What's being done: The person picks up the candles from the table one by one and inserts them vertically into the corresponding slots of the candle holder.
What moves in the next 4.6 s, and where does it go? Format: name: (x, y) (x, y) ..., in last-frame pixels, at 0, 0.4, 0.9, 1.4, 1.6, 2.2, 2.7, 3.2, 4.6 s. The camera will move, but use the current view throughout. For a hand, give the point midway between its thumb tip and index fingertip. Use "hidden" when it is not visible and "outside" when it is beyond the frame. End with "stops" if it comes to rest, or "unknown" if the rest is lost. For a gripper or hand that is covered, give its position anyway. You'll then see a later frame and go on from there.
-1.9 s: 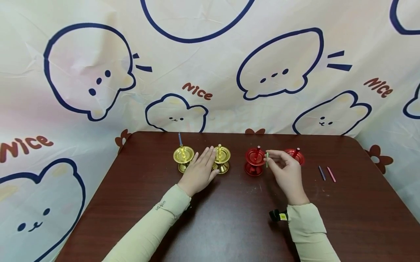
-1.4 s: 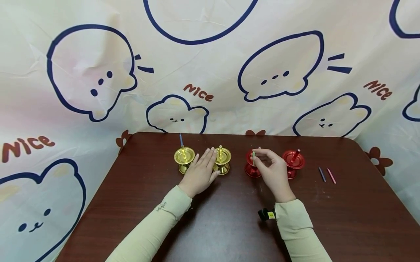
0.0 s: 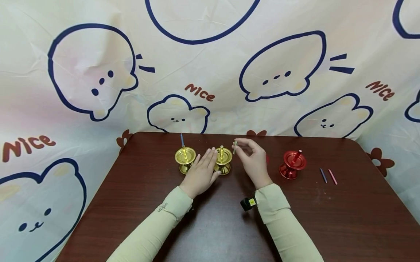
green candle: (234, 148) (233, 145) (230, 142) (226, 139) (224, 140) stops
right hand: (230, 143) (229, 141) (225, 137) (223, 135) (221, 135) (219, 136) stops

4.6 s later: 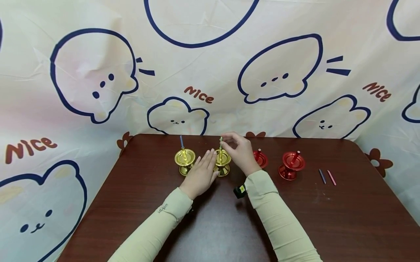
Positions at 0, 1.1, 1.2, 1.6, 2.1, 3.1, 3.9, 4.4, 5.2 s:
right hand: (216, 139) (215, 140) (215, 140) (215, 140) (215, 140) (216, 140) (220, 137) (239, 137) (294, 145)

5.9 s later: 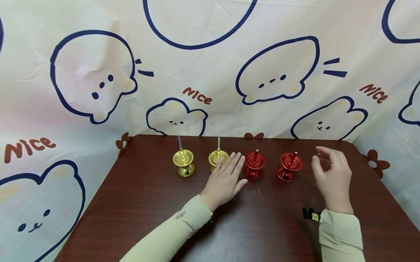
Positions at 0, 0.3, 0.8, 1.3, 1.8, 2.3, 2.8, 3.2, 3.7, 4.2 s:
right hand: (312, 152) (317, 155) (319, 164) (315, 172) (314, 170) (316, 172) (315, 174) (315, 173) (313, 173) (310, 171)

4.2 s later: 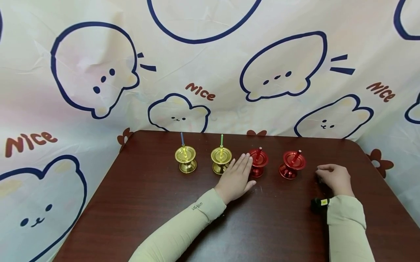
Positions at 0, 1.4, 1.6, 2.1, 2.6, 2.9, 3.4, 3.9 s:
purple-blue candle: (320, 177) (316, 170) (316, 169) (312, 165) (300, 162) (294, 160) (281, 156) (273, 153)
right hand: (313, 170) (311, 162) (311, 161) (307, 157) (295, 155) (289, 154) (277, 151) (270, 146)

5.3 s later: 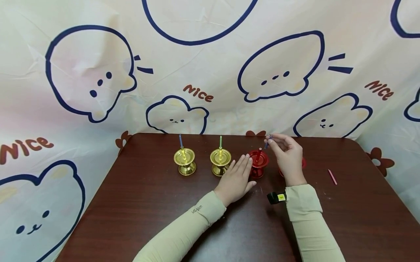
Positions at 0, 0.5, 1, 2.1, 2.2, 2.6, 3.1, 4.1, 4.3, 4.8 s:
right hand: (265, 137) (262, 136) (260, 137) (257, 139) (257, 139) (258, 139) (257, 140) (262, 139) (268, 140) (294, 146)

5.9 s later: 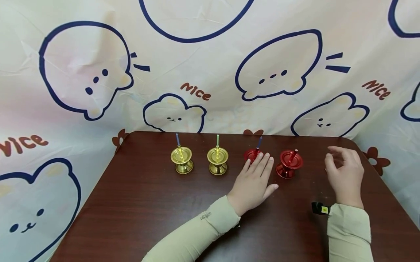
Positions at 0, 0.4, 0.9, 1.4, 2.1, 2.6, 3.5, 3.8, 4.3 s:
pink candle: (329, 176) (329, 176) (329, 176) (328, 175) (328, 174) (327, 174) (324, 176) (323, 176) (321, 173)
left hand: (271, 172) (281, 172) (286, 175) unknown
right hand: (326, 150) (327, 158) (329, 167) (325, 171) (325, 173) (323, 174) (319, 174) stops

